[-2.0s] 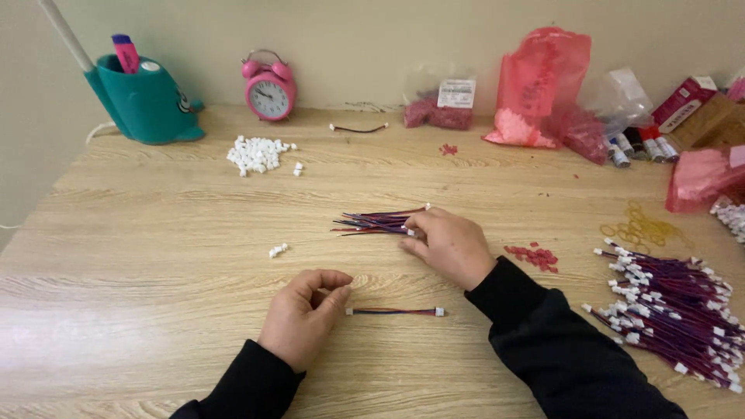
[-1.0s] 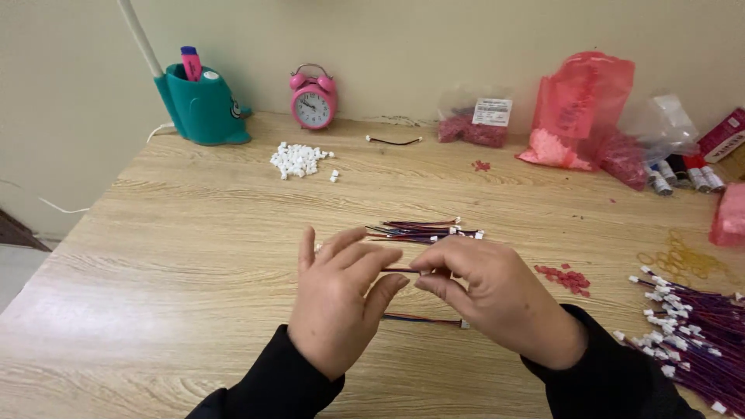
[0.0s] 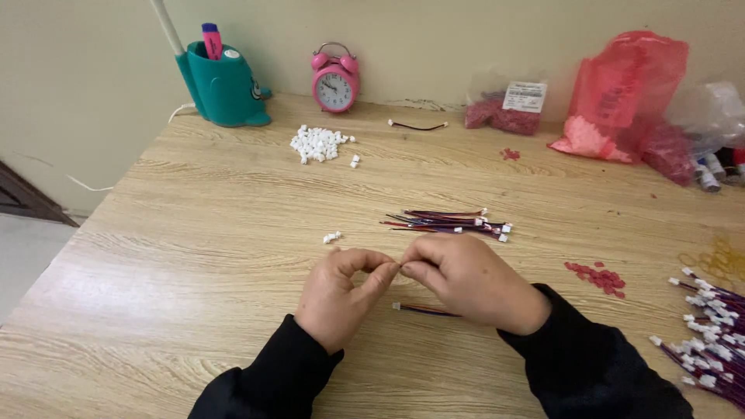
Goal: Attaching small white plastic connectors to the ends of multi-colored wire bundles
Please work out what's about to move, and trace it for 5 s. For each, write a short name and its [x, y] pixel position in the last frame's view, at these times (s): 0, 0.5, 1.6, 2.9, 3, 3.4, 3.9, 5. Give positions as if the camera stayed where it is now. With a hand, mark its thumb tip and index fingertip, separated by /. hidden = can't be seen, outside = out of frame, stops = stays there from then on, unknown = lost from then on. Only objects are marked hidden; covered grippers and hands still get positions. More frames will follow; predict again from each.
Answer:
small white plastic connector: [327, 240] [327, 240] [327, 240] [327, 240] [327, 240] hidden hidden [382, 269]
left hand: [392, 267]/[393, 268] [386, 262]/[387, 264] [383, 255]/[387, 261] [323, 258]/[324, 248] [311, 258]/[312, 245] [336, 239]/[332, 223] [363, 250]/[363, 243] [384, 273]/[384, 268]
right hand: [401, 270]/[404, 270] [408, 264]/[411, 270] [404, 257]/[412, 264] [401, 272]/[401, 280] [401, 276]/[403, 284] [401, 281]/[403, 288] [403, 274]/[404, 279] [402, 271]/[402, 278]

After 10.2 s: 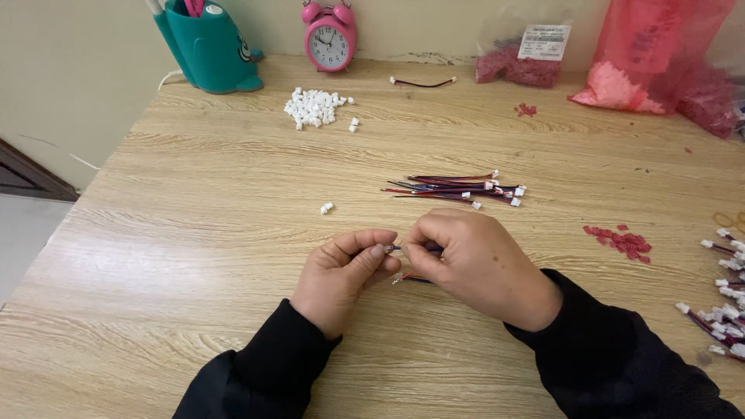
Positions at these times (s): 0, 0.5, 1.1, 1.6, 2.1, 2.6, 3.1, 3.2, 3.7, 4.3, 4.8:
multi-colored wire bundle: [405, 248] [403, 244] [402, 246] [400, 243] [394, 237] [399, 239] [399, 241] [399, 242] [422, 240] [435, 292] [435, 292]
small white plastic connector: [389, 249] [388, 243] [389, 248] [389, 244] [376, 238] [380, 242] [384, 243] [383, 242] [380, 244] [390, 300] [390, 300]
left hand: [381, 248]/[389, 237] [382, 244]/[383, 230] [383, 246]/[387, 239] [380, 242]/[384, 234] [372, 236]/[378, 230] [376, 239]/[382, 233] [378, 241]/[385, 234] [380, 241]/[385, 234] [379, 247]/[380, 238] [395, 263]/[401, 256] [379, 247]/[378, 218]
right hand: [404, 248]/[415, 255] [402, 244]/[408, 254] [401, 247]/[406, 254] [399, 241]/[398, 248] [393, 251]/[394, 254] [402, 241]/[412, 250] [401, 241]/[414, 253] [399, 242]/[413, 255] [454, 197]/[447, 191] [470, 208]/[481, 207] [500, 183]/[506, 186]

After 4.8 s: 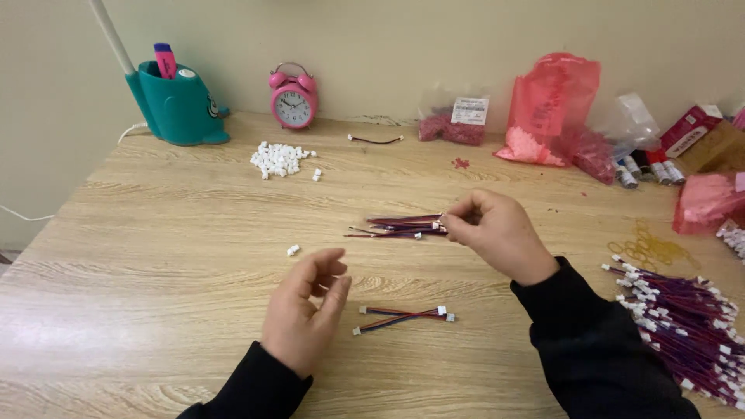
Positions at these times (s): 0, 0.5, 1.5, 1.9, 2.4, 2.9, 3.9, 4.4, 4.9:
multi-colored wire bundle: [407, 220] [395, 278] [382, 265] [366, 281] [367, 274] [361, 271] [365, 276] [369, 277] [372, 280]
small white plastic connector: [296, 248] [296, 248] [296, 248] [296, 248] [296, 248] [296, 248] [296, 248] [320, 259] [347, 271]
left hand: [345, 280]/[343, 254] [390, 285]/[396, 274] [341, 284]/[344, 294] [358, 285]/[362, 288] [352, 277]/[354, 275] [346, 275]/[348, 283] [289, 257]/[286, 248] [304, 254]/[300, 250] [344, 274]/[349, 264]
right hand: [444, 222]/[449, 223] [401, 287]/[407, 289] [422, 247]/[425, 256] [364, 290]/[366, 285] [372, 273]/[371, 281] [364, 272]/[359, 272] [370, 279]/[370, 288] stops

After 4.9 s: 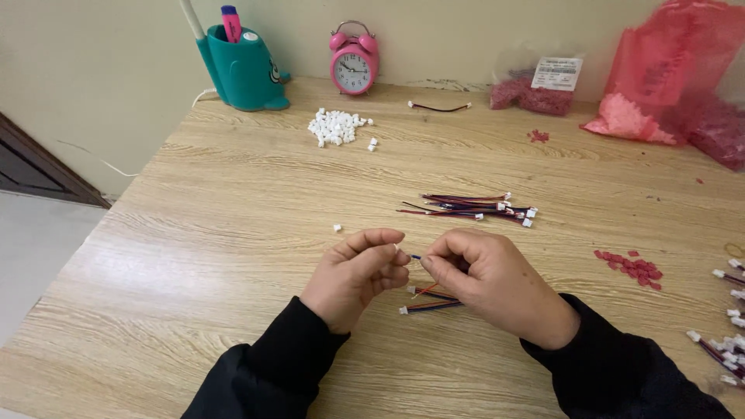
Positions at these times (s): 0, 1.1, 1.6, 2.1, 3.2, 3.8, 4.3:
small white plastic connector: [398, 247] [405, 255] [403, 255] [405, 256] [412, 263] stops
left hand: [395, 250]/[401, 240] [399, 253]/[411, 247] [399, 257]/[402, 250] [399, 259]/[405, 251] [407, 264]/[408, 256] stops

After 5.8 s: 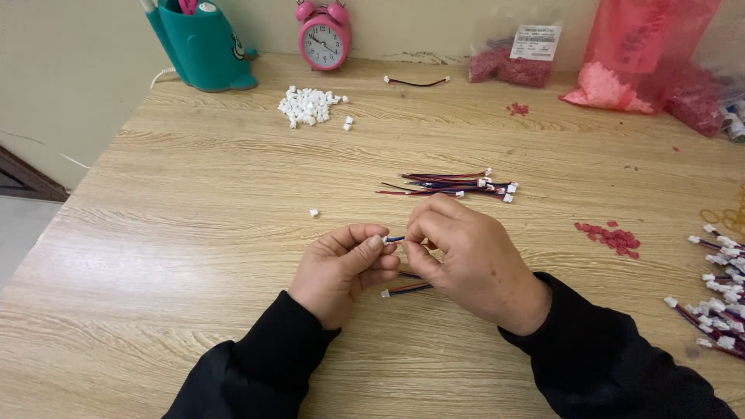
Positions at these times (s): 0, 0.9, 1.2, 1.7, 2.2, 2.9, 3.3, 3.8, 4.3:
multi-colored wire bundle: [403, 239] [436, 258] [434, 275] stops
multi-colored wire bundle: hidden hidden hidden hidden [402, 227] [411, 230] [383, 227] [385, 229] [377, 224]
small white plastic connector: [384, 240] [394, 254] [388, 274] stops
left hand: [379, 238]/[385, 233] [390, 256]/[394, 249] [388, 255]/[392, 243] [384, 250]/[390, 239] [422, 231]/[415, 218] [367, 238]/[371, 250] [354, 220]/[361, 215] [367, 231]/[369, 232] [360, 230]/[359, 232]
right hand: [403, 240]/[417, 252] [467, 197]/[465, 194] [469, 202]/[469, 196] [452, 191]/[457, 191] [431, 218]/[423, 221] [444, 214]/[440, 198] [387, 227]/[390, 235] [385, 226]/[388, 236] [383, 224]/[381, 224]

